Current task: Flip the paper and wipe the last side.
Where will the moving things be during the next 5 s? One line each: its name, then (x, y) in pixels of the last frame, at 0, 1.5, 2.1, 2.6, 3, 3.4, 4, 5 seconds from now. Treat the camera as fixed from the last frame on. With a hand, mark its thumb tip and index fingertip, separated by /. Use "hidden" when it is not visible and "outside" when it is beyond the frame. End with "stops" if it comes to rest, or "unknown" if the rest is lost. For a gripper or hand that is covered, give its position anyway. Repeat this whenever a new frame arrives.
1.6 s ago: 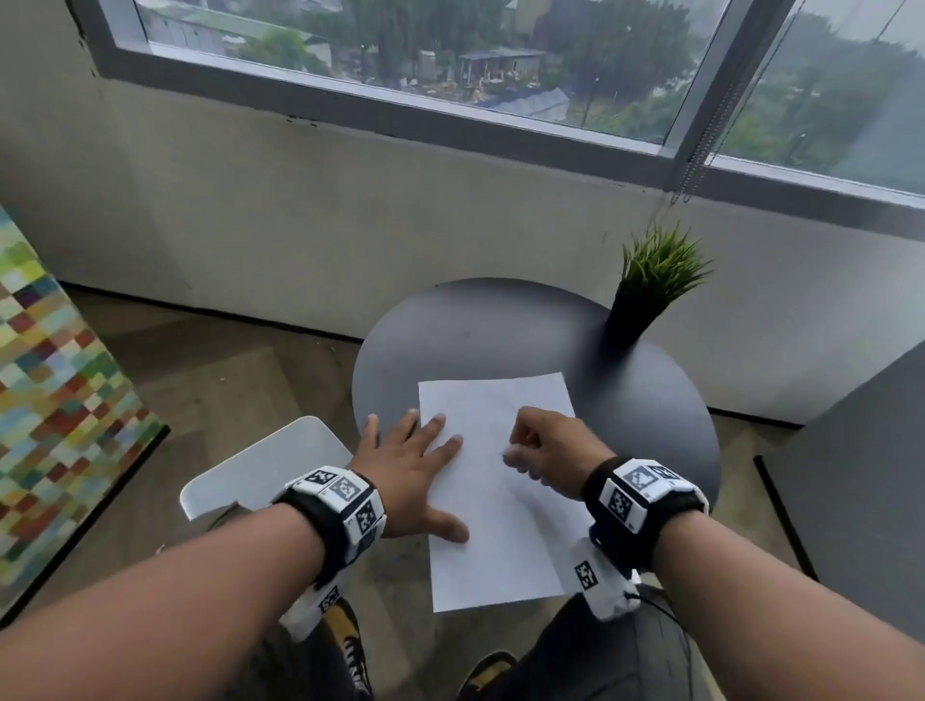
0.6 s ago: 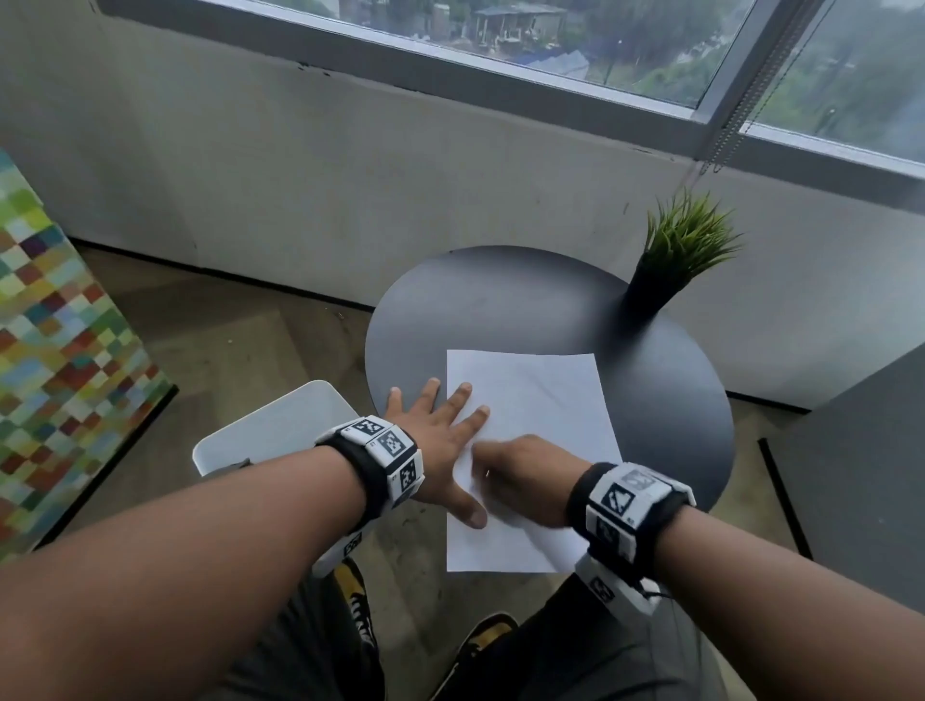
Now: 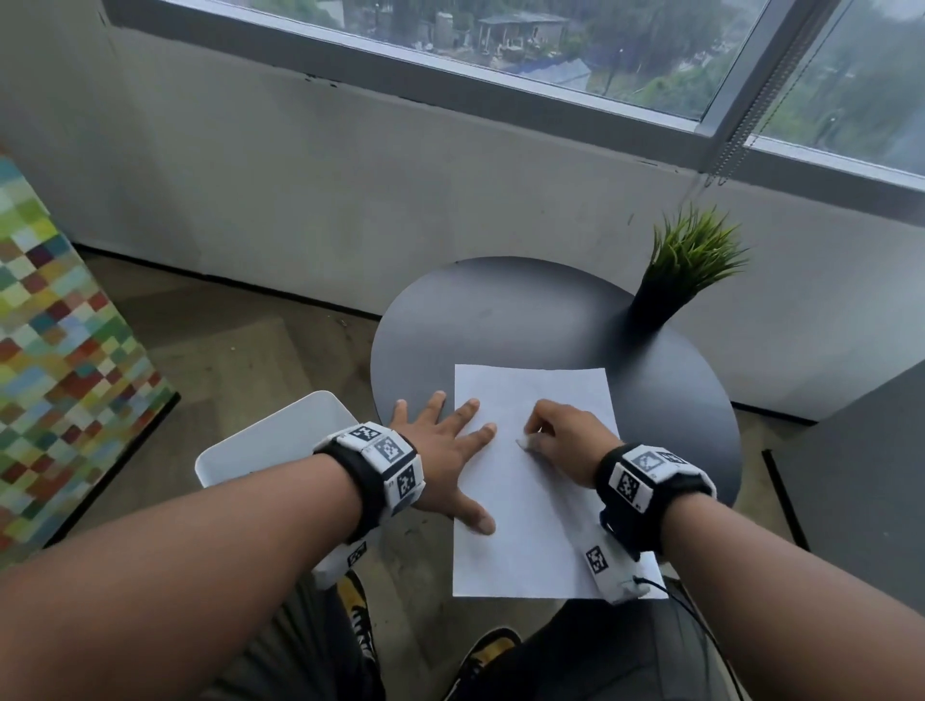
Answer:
white sheet of paper: (542, 477) (545, 502) (547, 498) (542, 497) (539, 485) (536, 491) (538, 482) (537, 481)
small white eraser: (523, 442) hidden (550, 455) (550, 461) (580, 455) (559, 484) hidden (632, 471)
left hand: (493, 524)/(492, 421) (481, 509)/(510, 417) (476, 506)/(514, 418) (472, 506)/(521, 422) (483, 509)/(522, 428) (488, 539)/(535, 431) (490, 535)/(539, 430) (495, 530)/(535, 443)
right hand: (525, 438)/(532, 435) (528, 464)/(530, 462) (549, 453)/(554, 452) (544, 463)/(552, 461) (579, 455)/(587, 455) (556, 485)/(557, 481) (538, 508)/(541, 503) (624, 467)/(635, 469)

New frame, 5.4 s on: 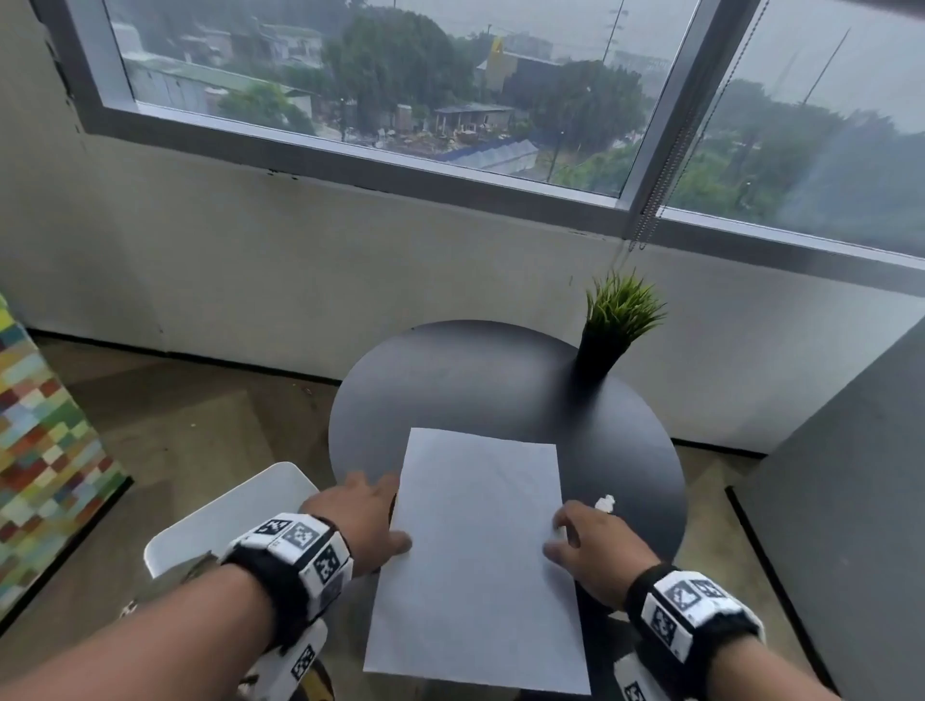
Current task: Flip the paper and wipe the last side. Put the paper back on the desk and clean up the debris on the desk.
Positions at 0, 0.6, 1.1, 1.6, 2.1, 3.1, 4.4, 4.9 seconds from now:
white sheet of paper: (480, 546) (470, 501) (506, 378) (510, 398) (514, 362) (498, 363) (489, 356) (489, 356)
left hand: (410, 533)/(393, 490) (403, 467)/(403, 475) (417, 389)/(421, 388) (419, 422)/(403, 430) (486, 482)/(497, 394) (471, 400)/(469, 375) (484, 492)/(480, 461) (478, 497)/(478, 493)
right hand: (545, 545)/(554, 530) (563, 496)/(574, 473) (610, 400)/(591, 398) (593, 411)/(586, 423) (558, 411)/(560, 413) (579, 395)/(578, 397) (491, 497)/(496, 439) (502, 545)/(494, 490)

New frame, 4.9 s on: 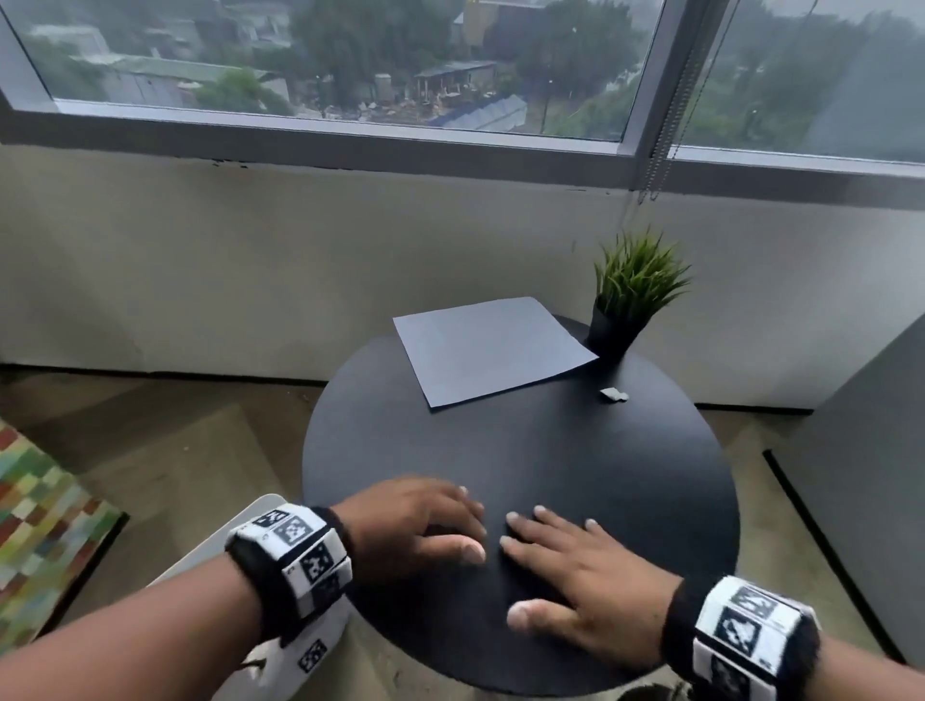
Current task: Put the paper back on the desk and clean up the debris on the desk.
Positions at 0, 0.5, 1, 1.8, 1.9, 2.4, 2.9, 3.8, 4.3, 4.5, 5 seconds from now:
white plastic trash bin: (253, 593) (253, 593) (253, 593) (253, 593) (253, 593) (269, 642) (368, 687) outside outside outside outside
left hand: (479, 554)/(485, 528) (434, 475)/(407, 431) (466, 573)/(455, 495) (260, 524)/(228, 500) (241, 531)/(197, 514) (253, 578)/(246, 576) (316, 660)/(321, 643) (304, 699)/(323, 617) (304, 696)/(326, 615) (303, 694)/(324, 601) (291, 691)/(321, 593)
right hand: (515, 621)/(501, 526) (484, 472)/(487, 440) (504, 555)/(523, 485) (532, 555)/(572, 511) (454, 609)/(485, 538) (391, 560)/(411, 482) (520, 563)/(559, 507) (468, 611)/(517, 547) (350, 671)/(404, 563) (335, 662)/(366, 544) (376, 593)/(414, 512)

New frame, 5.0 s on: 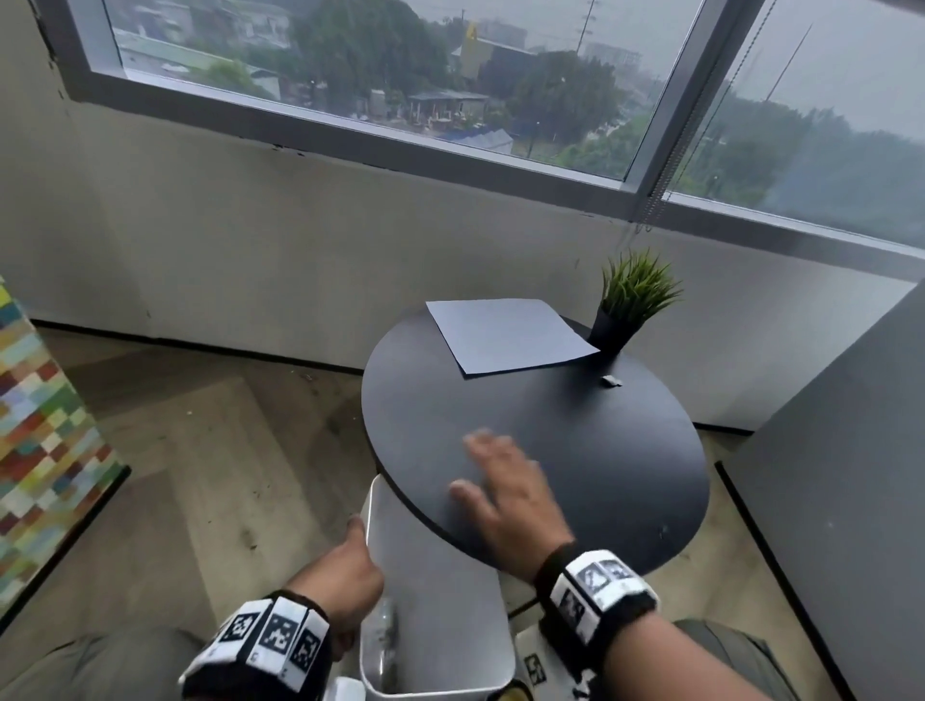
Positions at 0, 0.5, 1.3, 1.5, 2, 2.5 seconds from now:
white plastic trash bin: (434, 600) (432, 596) (424, 591) (424, 593) (432, 590) (430, 581)
right hand: (456, 484)/(472, 440) (489, 461)/(529, 433) (456, 526)/(466, 459) (597, 474)/(633, 468) (532, 452)/(564, 421) (476, 480)/(503, 439)

